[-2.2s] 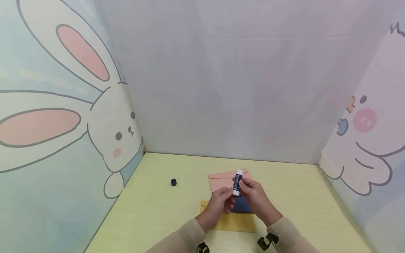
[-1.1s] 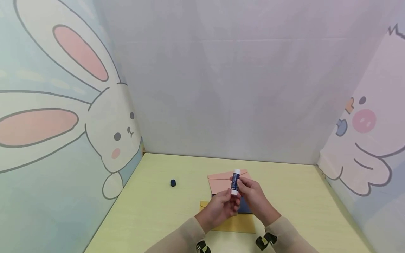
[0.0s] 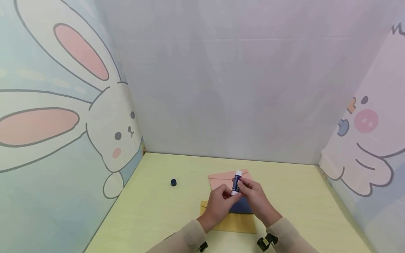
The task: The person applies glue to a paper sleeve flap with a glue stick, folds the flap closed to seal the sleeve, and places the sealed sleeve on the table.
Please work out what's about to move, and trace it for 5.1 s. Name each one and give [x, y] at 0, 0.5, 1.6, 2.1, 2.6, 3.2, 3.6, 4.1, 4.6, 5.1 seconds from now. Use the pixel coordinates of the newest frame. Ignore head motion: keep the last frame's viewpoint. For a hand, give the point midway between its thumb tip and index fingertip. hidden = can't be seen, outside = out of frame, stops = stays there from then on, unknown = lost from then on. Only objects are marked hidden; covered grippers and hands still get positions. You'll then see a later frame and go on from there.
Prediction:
blue and white glue stick: [237, 183] [237, 183] [236, 183] [237, 183] [238, 182] [243, 188] [245, 190] [244, 189] [241, 188] [239, 189]
dark blue glue stick cap: [173, 183] [173, 183] [173, 183] [173, 183] [173, 183] [177, 179] [179, 177] [182, 174] [210, 171] [224, 178]
left hand: [239, 198] [239, 196] [238, 198] [240, 197] [239, 196] [193, 179] [175, 185] [183, 178] [213, 175] [228, 183]
right hand: [236, 183] [237, 183] [236, 184] [236, 183] [238, 182] [241, 188] [242, 190] [241, 189] [238, 189] [233, 191]

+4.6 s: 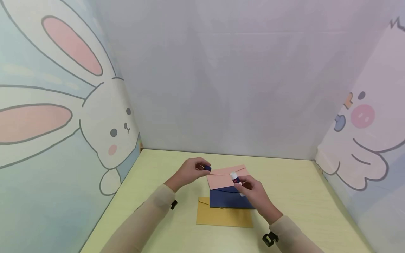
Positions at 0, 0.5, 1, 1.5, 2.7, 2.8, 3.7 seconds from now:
blue and white glue stick: [239, 184] [236, 185] [237, 187] [238, 192] [265, 182] [264, 183] [262, 185]
dark blue glue stick cap: [207, 168] [221, 175] [222, 179] [226, 187] [260, 176] [258, 177] [257, 179]
left hand: [210, 172] [226, 179] [226, 183] [230, 192] [219, 181] stops
right hand: [236, 185] [230, 187] [230, 189] [231, 196] [266, 186] [264, 188] [263, 190]

